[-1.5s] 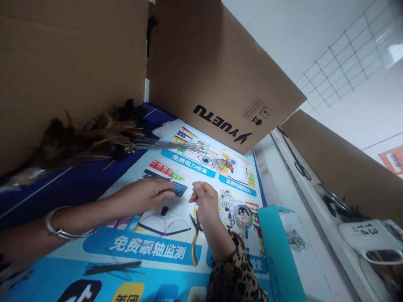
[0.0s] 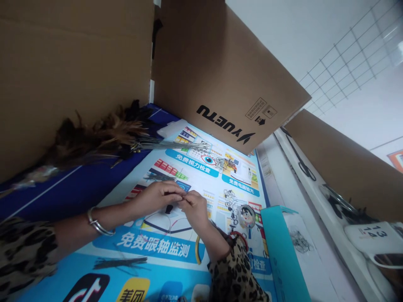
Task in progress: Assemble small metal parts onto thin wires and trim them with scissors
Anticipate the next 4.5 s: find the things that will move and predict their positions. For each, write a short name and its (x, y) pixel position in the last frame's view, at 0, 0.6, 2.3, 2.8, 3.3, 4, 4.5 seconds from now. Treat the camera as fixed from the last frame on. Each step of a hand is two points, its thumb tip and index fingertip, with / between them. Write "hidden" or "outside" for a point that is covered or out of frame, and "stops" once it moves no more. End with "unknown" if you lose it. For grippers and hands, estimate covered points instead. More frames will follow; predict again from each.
left hand: (181, 195)/(186, 196) (183, 195)/(187, 198) (122, 268)/(134, 264) (121, 261)/(119, 267) unknown
right hand: (181, 200)/(180, 208) (182, 202)/(184, 211) (178, 199)/(172, 199) stops

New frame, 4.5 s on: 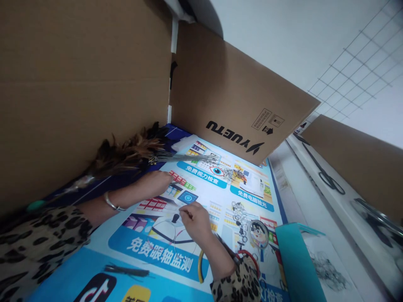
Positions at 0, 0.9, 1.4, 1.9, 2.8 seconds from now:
left hand: (167, 182)/(168, 185) (190, 177)/(188, 179) (179, 183)/(178, 187) (184, 190)/(183, 192) unknown
right hand: (183, 212)/(178, 211) (182, 213)/(177, 212) (181, 214)/(176, 213) (211, 198)/(206, 195) (218, 213)/(216, 211)

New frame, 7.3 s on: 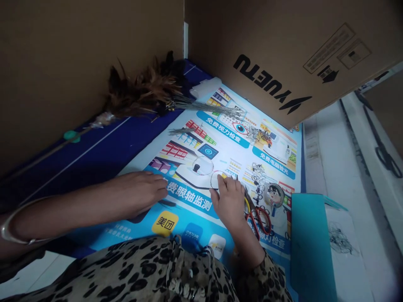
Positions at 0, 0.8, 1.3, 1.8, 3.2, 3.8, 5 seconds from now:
bundle of thin dark wires: (164, 202) (170, 204) (175, 206) (178, 206) (180, 211) stops
yellow-handled pliers: (230, 180) (237, 193) stops
single thin wire: hidden hidden hidden hidden (218, 171) (219, 164) (222, 161)
right hand: (212, 189)/(219, 175) (194, 208)/(193, 198) (190, 215)/(195, 207) (190, 214)/(192, 213) (223, 182)/(221, 184) (225, 172)/(223, 175) (227, 162)/(226, 163)

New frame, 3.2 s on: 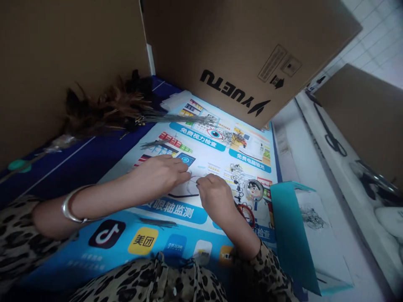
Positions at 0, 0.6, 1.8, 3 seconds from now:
single thin wire: (194, 175) (197, 168) stops
left hand: (179, 176)/(183, 181) (187, 170)/(188, 173) (197, 165)/(194, 168) (202, 166)/(195, 169)
right hand: (200, 185)/(199, 187) (203, 176)/(202, 179) (201, 165)/(201, 166) (202, 165)/(202, 166)

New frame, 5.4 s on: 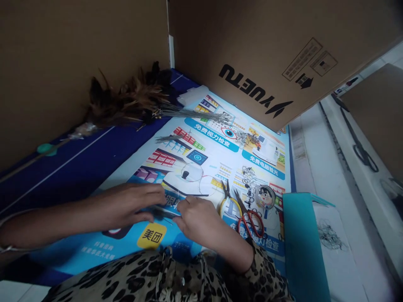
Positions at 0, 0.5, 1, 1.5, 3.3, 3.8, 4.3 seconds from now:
bundle of thin dark wires: (164, 212) (172, 216) (166, 210) (179, 206) (192, 197) stops
single thin wire: hidden (180, 197) (181, 192) (190, 181) hidden (218, 164) (218, 160)
left hand: (151, 214)/(162, 208) (164, 210)/(168, 213) (172, 193)/(179, 198) (185, 182)/(191, 184) unknown
right hand: (176, 218)/(182, 212) (187, 202)/(190, 198) (176, 220)/(181, 210) (178, 213)/(187, 202) (203, 187)/(204, 188) (223, 170)/(220, 170) (220, 162)/(221, 164)

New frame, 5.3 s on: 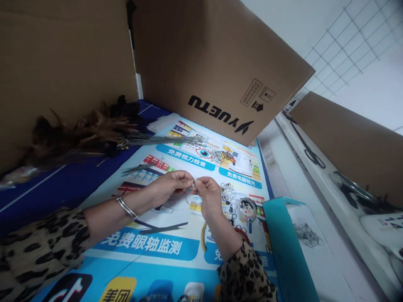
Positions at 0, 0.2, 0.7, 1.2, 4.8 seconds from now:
right hand: (197, 181)/(198, 182) (196, 181)/(197, 183) (195, 181)/(196, 184) (196, 181)/(197, 183) (188, 232)/(191, 235)

